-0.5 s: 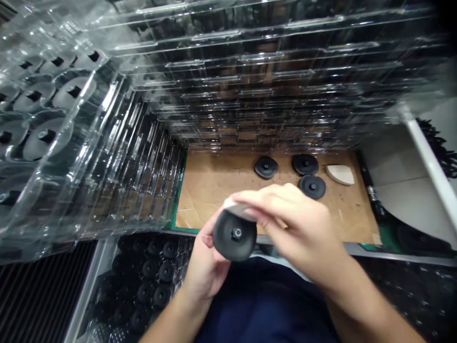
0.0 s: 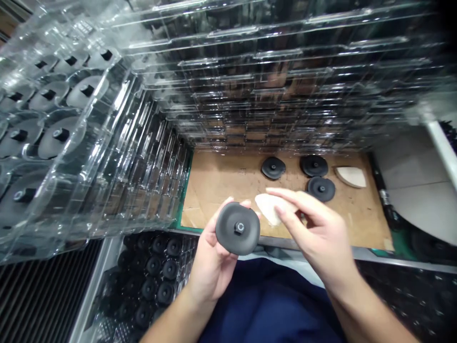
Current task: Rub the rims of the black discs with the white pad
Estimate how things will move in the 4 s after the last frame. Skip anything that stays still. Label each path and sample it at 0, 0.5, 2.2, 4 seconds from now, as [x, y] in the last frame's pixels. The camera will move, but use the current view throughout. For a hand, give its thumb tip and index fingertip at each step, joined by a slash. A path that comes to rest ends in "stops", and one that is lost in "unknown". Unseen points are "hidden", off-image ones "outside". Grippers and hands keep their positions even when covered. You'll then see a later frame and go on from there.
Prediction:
black disc: [238, 229] [240, 223] hidden [236, 261]
white pad: [272, 208] [236, 234] [207, 242] hidden
left hand: [235, 245]/[231, 201] [249, 234]/[236, 204] unknown
right hand: [270, 209]/[259, 197] [252, 231]/[234, 216] [234, 230]/[211, 230] [237, 237]/[212, 245]

